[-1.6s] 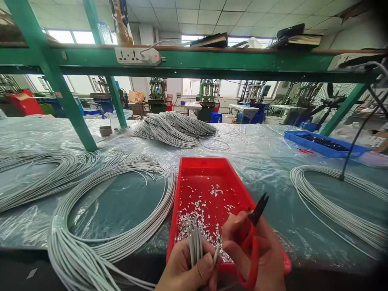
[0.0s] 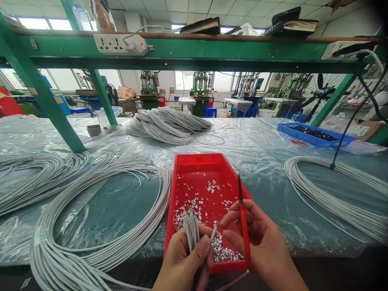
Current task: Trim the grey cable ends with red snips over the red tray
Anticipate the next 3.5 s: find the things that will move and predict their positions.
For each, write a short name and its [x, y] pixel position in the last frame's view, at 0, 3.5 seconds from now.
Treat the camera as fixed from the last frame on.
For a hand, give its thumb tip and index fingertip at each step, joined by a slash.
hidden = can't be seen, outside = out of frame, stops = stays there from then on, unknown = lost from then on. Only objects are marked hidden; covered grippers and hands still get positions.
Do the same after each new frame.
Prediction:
red-handled snips: [244, 221] [296, 241]
bundle of grey cables: [192, 233] [185, 245]
left hand: [212, 234]/[210, 237] [208, 247]/[207, 251]
right hand: [219, 226]/[230, 211] [258, 244]/[263, 237]

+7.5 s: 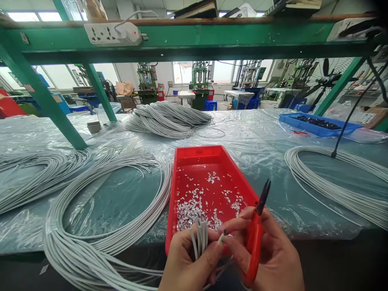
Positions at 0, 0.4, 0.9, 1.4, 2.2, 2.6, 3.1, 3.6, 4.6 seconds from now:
red-handled snips: [256, 230] [257, 233] [253, 227] [265, 248] [249, 244] [283, 240] [276, 237] [281, 240] [248, 247]
bundle of grey cables: [201, 239] [201, 236] [203, 234] [204, 234] [205, 231] [206, 229] [208, 236] [207, 234] [195, 226]
left hand: [229, 240]/[217, 244] [232, 233]/[224, 240] [233, 230]/[221, 239] [235, 229]/[223, 242] [230, 229]/[223, 237] [229, 229]/[226, 244] [228, 243]/[228, 265] [230, 240]/[228, 258] [221, 221]/[212, 222]
right hand: [224, 230]/[238, 218] [232, 230]/[247, 216] [230, 225]/[238, 208] [229, 229]/[225, 235] [235, 232]/[233, 244] [235, 229]/[230, 221] [231, 243]/[232, 239] [231, 239]/[235, 242] [263, 288]/[241, 226]

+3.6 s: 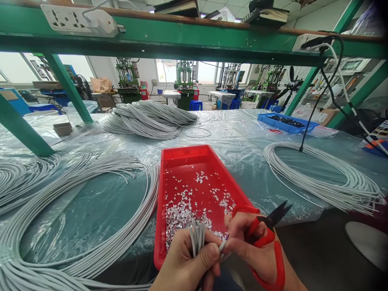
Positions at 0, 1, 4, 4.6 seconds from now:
red-handled snips: [267, 234] [237, 242] hidden [246, 235]
bundle of grey cables: [198, 238] [186, 231] [186, 253] [196, 251]
left hand: [221, 241]/[220, 258] [211, 223]/[202, 224] [211, 253]/[218, 274] [232, 257]/[219, 261]
right hand: [222, 240]/[226, 241] [252, 280]/[230, 224] unknown

